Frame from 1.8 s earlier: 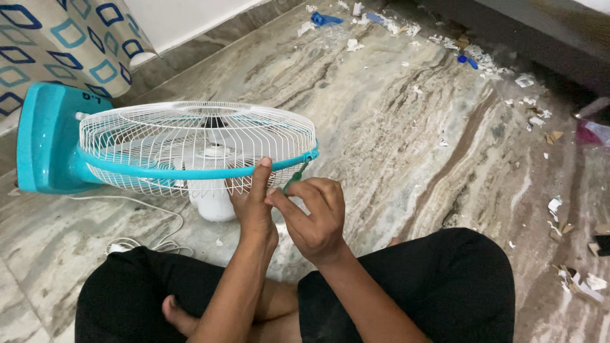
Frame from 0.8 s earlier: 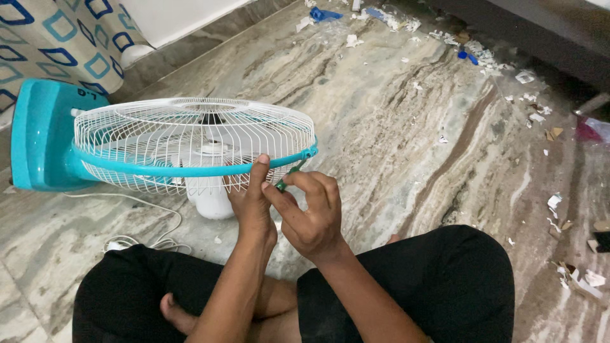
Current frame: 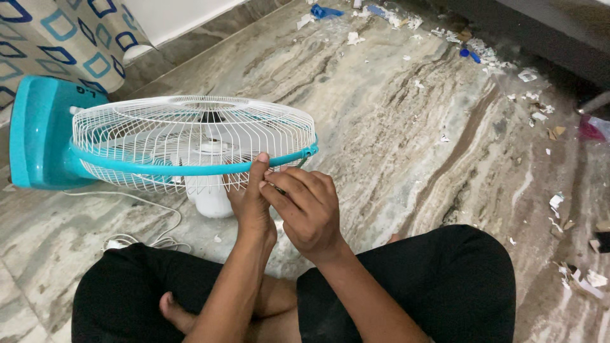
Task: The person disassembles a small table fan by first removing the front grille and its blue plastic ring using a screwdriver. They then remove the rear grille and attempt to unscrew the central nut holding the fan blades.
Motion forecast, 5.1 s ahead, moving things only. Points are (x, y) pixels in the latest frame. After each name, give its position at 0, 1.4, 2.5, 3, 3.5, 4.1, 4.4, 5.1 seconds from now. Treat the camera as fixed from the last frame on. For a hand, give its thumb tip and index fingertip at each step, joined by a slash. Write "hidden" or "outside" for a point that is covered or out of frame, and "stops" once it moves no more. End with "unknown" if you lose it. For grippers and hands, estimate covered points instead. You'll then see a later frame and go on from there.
green screwdriver: (290, 177) (329, 183) (258, 203) (292, 179) (279, 171) (283, 163) (282, 164) (279, 168)
blue plastic ring: (193, 171) (200, 158) (199, 162) (191, 167) (185, 171) stops
left hand: (264, 159)/(248, 147) (319, 159)/(311, 141) (214, 174)/(184, 154) (219, 173)/(181, 165) (211, 175)/(185, 176) (210, 174)/(183, 178) (205, 173)/(186, 182) (205, 176)/(193, 194)
right hand: (270, 199)/(263, 180) (319, 140)/(312, 141) (235, 209)/(222, 166) (280, 181)/(285, 134) (280, 166)/(287, 149) (290, 158)/(302, 154) (289, 160)/(300, 156) (280, 162)/(289, 155)

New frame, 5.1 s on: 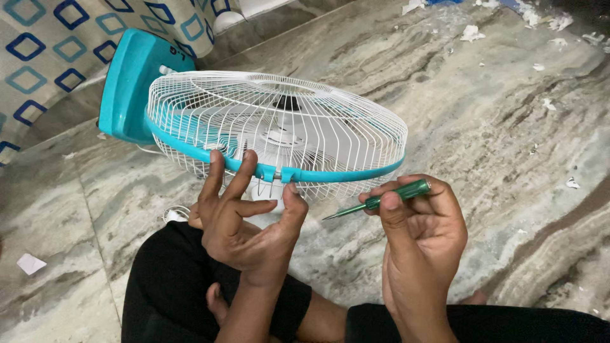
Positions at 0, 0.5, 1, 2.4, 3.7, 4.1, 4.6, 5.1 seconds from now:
green screwdriver: (383, 199) (380, 202) (373, 201) (363, 210) (347, 215) (355, 216) (341, 218) (332, 219)
left hand: (288, 185)/(272, 204) (286, 182)/(270, 199) (290, 184)/(231, 198) (294, 185)/(231, 195) (244, 167)/(220, 152) (259, 173)/(248, 156) (252, 176)/(250, 160) (258, 175)/(256, 159)
right hand: (387, 193)/(398, 184) (379, 197)/(395, 184) (362, 199)/(367, 186) (342, 206)/(344, 191) (316, 183)/(318, 161) (327, 179)/(325, 168) (317, 184)/(312, 177) (309, 179)/(309, 176)

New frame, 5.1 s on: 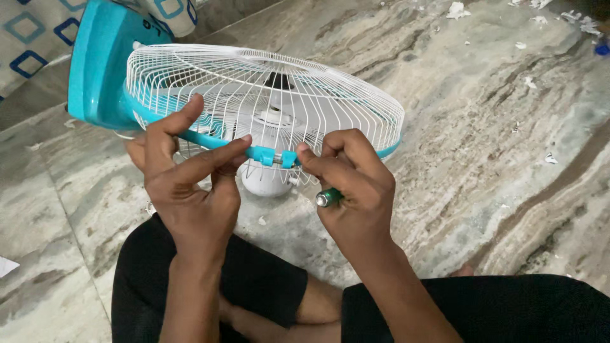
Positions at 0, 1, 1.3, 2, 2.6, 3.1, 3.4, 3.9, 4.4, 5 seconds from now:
green screwdriver: (330, 197) (332, 193) (333, 195) (327, 223) (331, 224) (337, 217) (340, 217) (337, 217) (340, 217) (356, 202)
left hand: (248, 155)/(245, 137) (289, 168)/(266, 154) (290, 168)/(268, 156) (297, 165)/(274, 157) stops
right hand: (303, 157)/(303, 153) (313, 162)/(302, 149) (306, 159)/(303, 146) (304, 168)/(300, 160) (312, 174)/(302, 164) (315, 174)/(307, 159) (321, 173)/(310, 155) (316, 173)/(305, 152) (313, 172)/(308, 155) (316, 163)/(322, 149)

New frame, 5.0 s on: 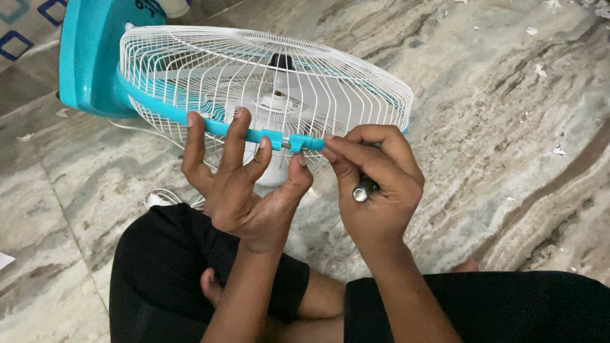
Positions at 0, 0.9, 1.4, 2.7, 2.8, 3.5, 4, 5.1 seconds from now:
green screwdriver: (364, 190) (411, 159) (375, 177) (448, 166) (447, 165) outside (587, 156) outside
blue plastic ring: (265, 137) (269, 135) (274, 134) (268, 5) (267, 3) outside outside outside
small metal screw: (286, 143) (286, 143) hidden (193, 73) (191, 71) (453, 29) (603, 121) (555, 133)
left hand: (306, 152)/(278, 142) (299, 152)/(279, 146) (297, 147)/(288, 146) (179, 65)/(185, 62) (175, 64)/(181, 60) (425, 27)/(460, 8) (581, 119)/(609, 112) (550, 130)/(602, 85)
right hand: (323, 148)/(330, 133) (364, 130)/(370, 115) (343, 142)/(341, 123) (407, 125)/(417, 109) (412, 124)/(422, 106) (607, 104)/outside (545, 152)/(546, 130) (558, 139)/(583, 127)

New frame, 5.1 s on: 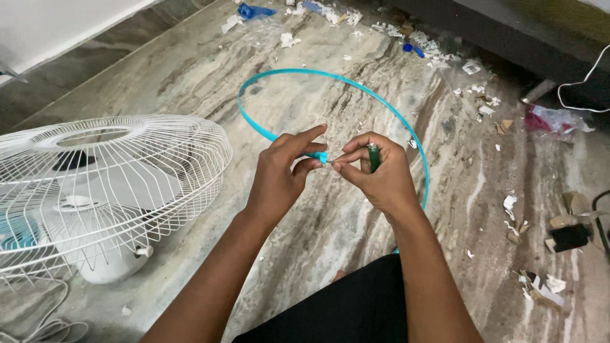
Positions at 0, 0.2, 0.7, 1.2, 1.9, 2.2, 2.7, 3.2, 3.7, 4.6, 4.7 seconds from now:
green screwdriver: (374, 159) (369, 158) (362, 160) (359, 164) (338, 163) (329, 162) (315, 167) (316, 159) (306, 157) (277, 157) (266, 162)
blue plastic ring: (348, 82) (346, 82) (348, 78) (350, 77) (356, 72) (354, 70) (353, 68) (346, 64) (359, 64) (342, 78) (342, 78)
left hand: (318, 164)/(326, 126) (317, 160)/(324, 125) (313, 164)/(323, 143) (311, 167)/(320, 160) (297, 162)/(288, 159) (292, 171)/(286, 167) (274, 163)/(283, 162) (286, 167)/(287, 163) (264, 175)/(263, 174) (232, 261)/(232, 250) (193, 295)/(190, 285)
right hand: (335, 166)/(346, 152) (332, 165)/(345, 154) (328, 169)/(335, 156) (326, 169)/(325, 168) (307, 171)/(310, 168) (302, 174)/(305, 172) (296, 186)/(298, 182) (297, 175)/(300, 174) (299, 171)/(302, 169) (262, 155)/(258, 149) (247, 155)/(246, 150)

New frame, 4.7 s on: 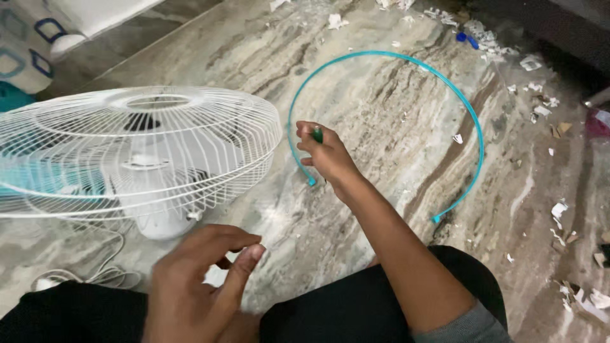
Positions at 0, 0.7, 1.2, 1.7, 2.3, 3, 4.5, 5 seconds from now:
green screwdriver: (318, 139) (297, 159) (301, 158) (311, 157) (369, 149) (502, 127) (596, 270) (577, 259)
white wire front grille: (143, 129) (160, 129) (157, 125) (151, 90) (247, 69) (371, 76) (495, 162) (503, 167)
left hand: (256, 251)/(252, 241) (41, 121)/outside (47, 123)/outside outside (105, 49)/outside (303, 57)/(260, 21) (450, 140)/(427, 133) (458, 139)/(437, 133)
right hand: (302, 130)/(299, 126) (279, 144)/(280, 127) (284, 136)/(277, 129) (305, 127)/(285, 128) (374, 124)/(360, 114) (492, 115)/(480, 116) outside/(586, 226) (586, 245)/(568, 237)

